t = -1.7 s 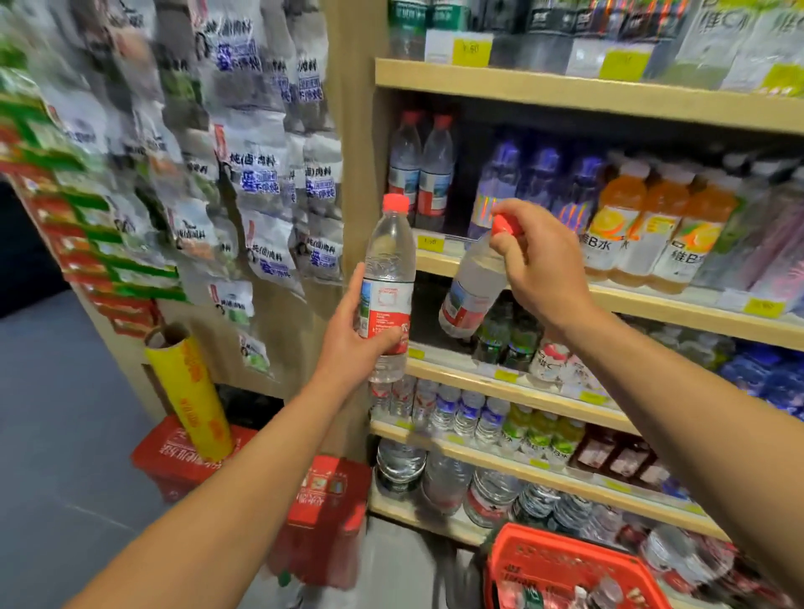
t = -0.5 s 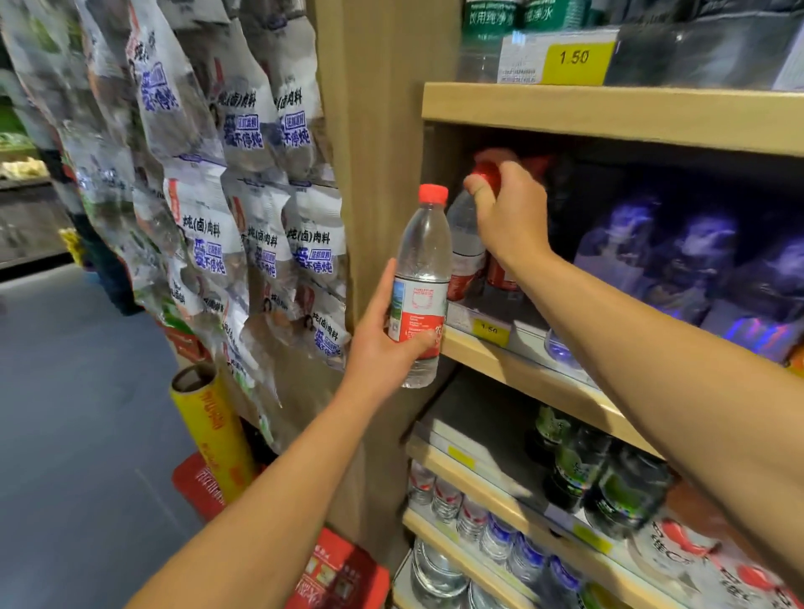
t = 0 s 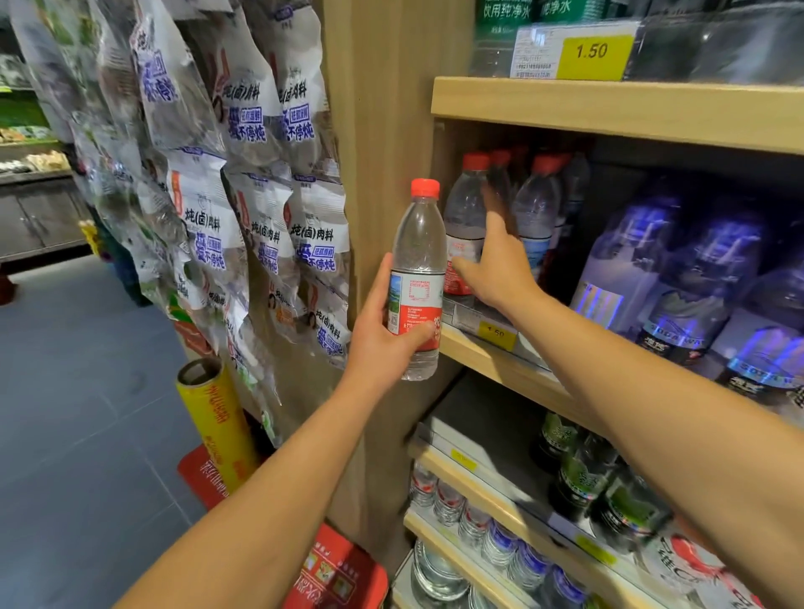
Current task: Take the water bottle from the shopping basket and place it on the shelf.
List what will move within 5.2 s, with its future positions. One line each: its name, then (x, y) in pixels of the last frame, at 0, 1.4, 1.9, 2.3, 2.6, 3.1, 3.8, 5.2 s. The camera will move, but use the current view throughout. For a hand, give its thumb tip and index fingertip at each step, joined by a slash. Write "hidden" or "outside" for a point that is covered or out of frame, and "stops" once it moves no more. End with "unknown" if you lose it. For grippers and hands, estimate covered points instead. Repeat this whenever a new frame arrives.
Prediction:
red-capped water bottle: (417, 283) (503, 228) (522, 237) (520, 242) (519, 244) (509, 243) hidden hidden
left hand: (430, 328)/(389, 257) (533, 275)/(463, 211) (520, 287)/(482, 225) (495, 301)/(491, 229) (500, 300)/(486, 232) (480, 462)/(471, 395) outside outside
right hand: (452, 258)/(480, 207) (591, 301)/(615, 216) (586, 302)/(608, 220) (582, 319)/(604, 239) (576, 337)/(594, 259) (533, 517)/(565, 439) outside outside

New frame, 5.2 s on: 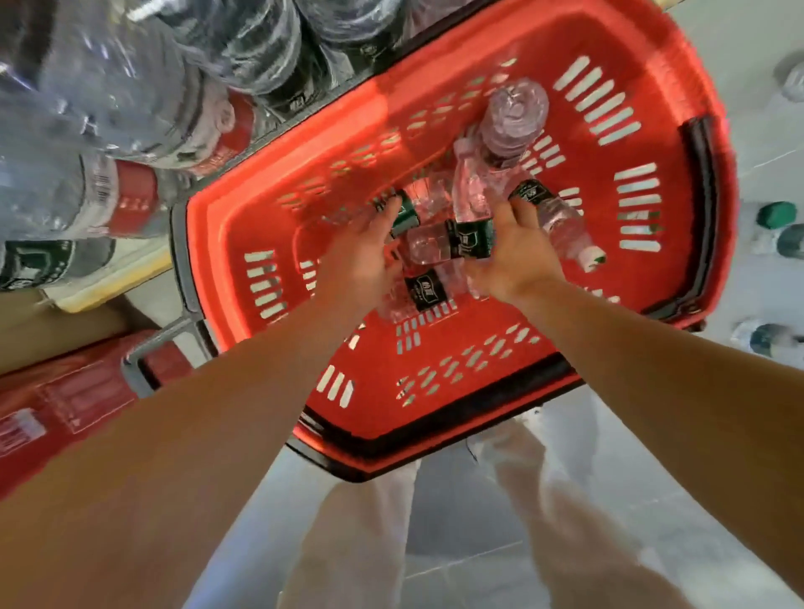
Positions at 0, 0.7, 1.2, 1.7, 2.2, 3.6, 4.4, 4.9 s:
green-label water bottle with white cap: (402, 211) (409, 206) (381, 251) outside hidden hidden hidden hidden
green-label water bottle with white cap: (472, 211) (464, 211) (469, 256) hidden hidden hidden hidden hidden
left hand: (395, 265)/(395, 200) (384, 242)/(425, 186) (375, 302)/(368, 212) outside unknown
right hand: (467, 263)/(494, 186) (468, 242)/(477, 165) (448, 276)/(498, 171) unknown

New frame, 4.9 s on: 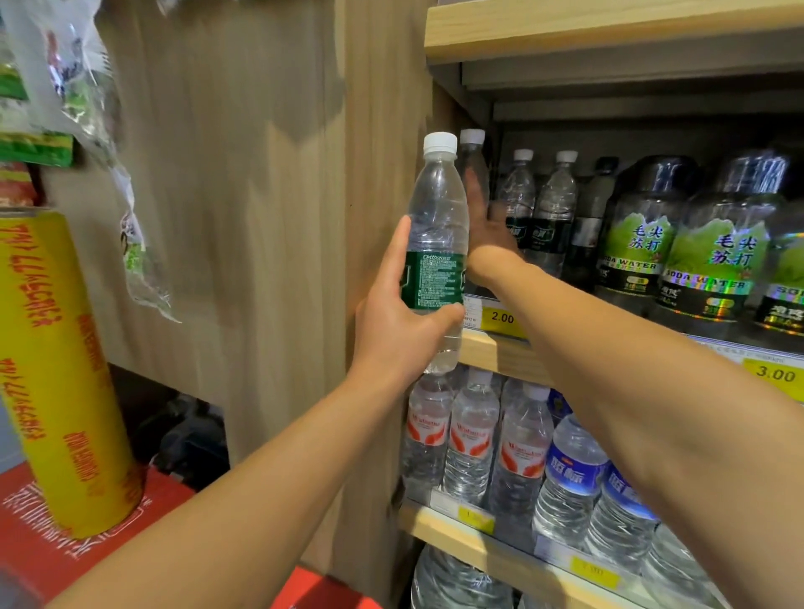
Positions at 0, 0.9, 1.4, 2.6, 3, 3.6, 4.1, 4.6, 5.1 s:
green-label water bottle with white cap: (435, 255) (475, 183) (459, 206) (467, 208) (469, 206) (465, 219) stops
green-label water bottle with white cap: (474, 195) (485, 197) (492, 199) (492, 199) (492, 199) hidden hidden hidden hidden
left hand: (457, 316)/(405, 220) (493, 251)/(437, 155) (478, 261)/(421, 185) (461, 263)/(481, 180) (480, 269)/(488, 187) (569, 485)/(566, 405) unknown
right hand: (449, 245)/(470, 172) (519, 271)/(537, 179) (518, 286)/(536, 205) (508, 275)/(537, 202) (517, 279)/(542, 209) (646, 544)/(669, 434) unknown

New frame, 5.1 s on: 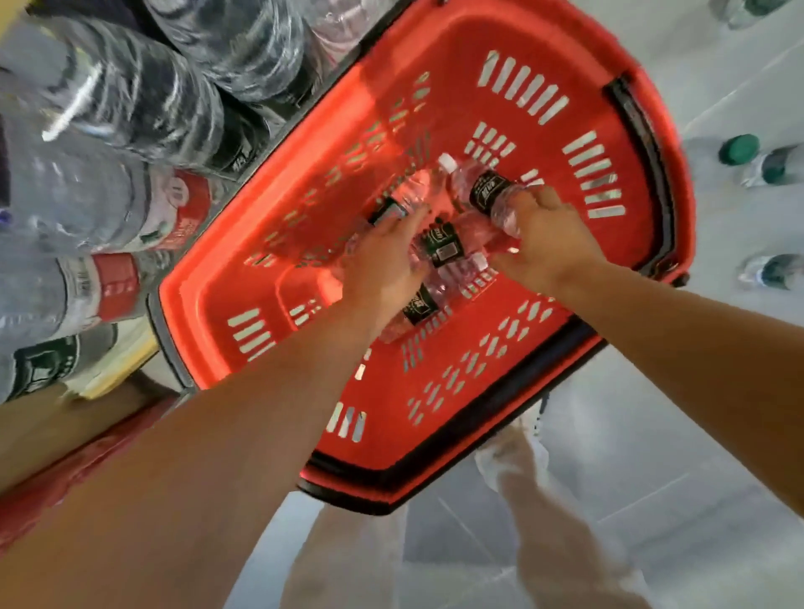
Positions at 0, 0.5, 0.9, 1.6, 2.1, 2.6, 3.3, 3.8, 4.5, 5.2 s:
green-label water bottle with white cap: (392, 211) (405, 204) (407, 207) (404, 224) (343, 278) outside hidden hidden hidden hidden
green-label water bottle with white cap: (490, 197) (486, 200) (479, 178) (485, 170) (433, 292) hidden hidden hidden hidden hidden
left hand: (424, 264)/(417, 206) (401, 251)/(414, 190) (401, 248)/(412, 189) (393, 247)/(400, 200) (357, 344)/(284, 250) unknown
right hand: (498, 254)/(517, 201) (523, 253)/(506, 193) (486, 189)/(493, 157) (483, 176)/(499, 140) (447, 253)/(465, 122) unknown

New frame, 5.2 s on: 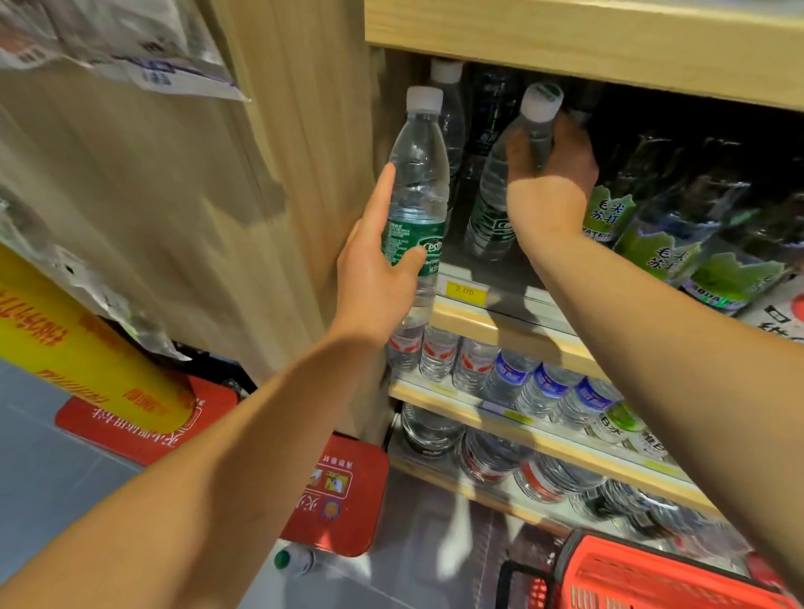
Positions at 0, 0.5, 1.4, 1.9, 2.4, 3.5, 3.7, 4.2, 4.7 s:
green-label water bottle with white cap: (416, 211) (417, 214) (417, 210) (431, 224) (511, 195) (523, 199) (510, 183) (497, 164) (499, 170)
green-label water bottle with white cap: (509, 182) (508, 165) (492, 149) (556, 152) stops
left hand: (415, 255)/(383, 167) (416, 254)/(388, 171) (416, 246)/(385, 168) (431, 262)/(382, 182) (514, 228)/(452, 161) (507, 241)/(534, 152) (496, 223)/(524, 133) (485, 208)/(505, 123) (506, 311)/(494, 247)
right hand: (522, 126)/(539, 117) (490, 171)/(554, 117) (490, 189)/(529, 105) (485, 267)/(514, 170) (557, 341)/(592, 253) (530, 349)/(549, 274) (522, 350)/(536, 276) (511, 356)/(518, 280) (534, 419)/(562, 347)

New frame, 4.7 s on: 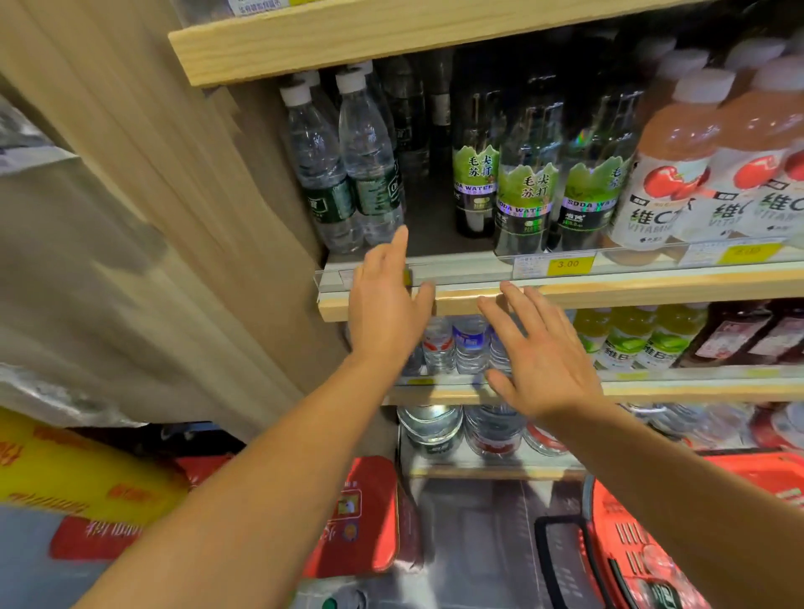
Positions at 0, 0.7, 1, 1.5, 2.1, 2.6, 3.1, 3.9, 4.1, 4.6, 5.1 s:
green-label water bottle with white cap: (672, 599) (672, 599) (672, 599) (672, 599) (669, 595) (669, 529) (684, 529) (650, 503) (549, 487) (352, 395) (307, 321)
green-label water bottle with white cap: (666, 590) (666, 590) (666, 590) (666, 590) (677, 587) (677, 591) (708, 598) (700, 524) (622, 473) (488, 309) (361, 228)
left hand: (427, 280)/(396, 228) (741, 575)/(711, 505) (739, 596)/(714, 540) (694, 602)/(689, 569) (651, 605)/(680, 577) (649, 558)/(657, 516) (664, 565)/(677, 512) (650, 586)/(616, 486) (566, 578)/(520, 471) (375, 492)/(336, 377) (346, 390)/(270, 310)
right hand: (485, 365)/(484, 292) outside outside (740, 576)/(771, 562) (721, 568)/(745, 581) (696, 546)/(751, 574) (720, 557)/(789, 566) (756, 564)/(789, 464) (664, 519)/(675, 416) (480, 367)/(476, 242) (408, 240)/(318, 199)

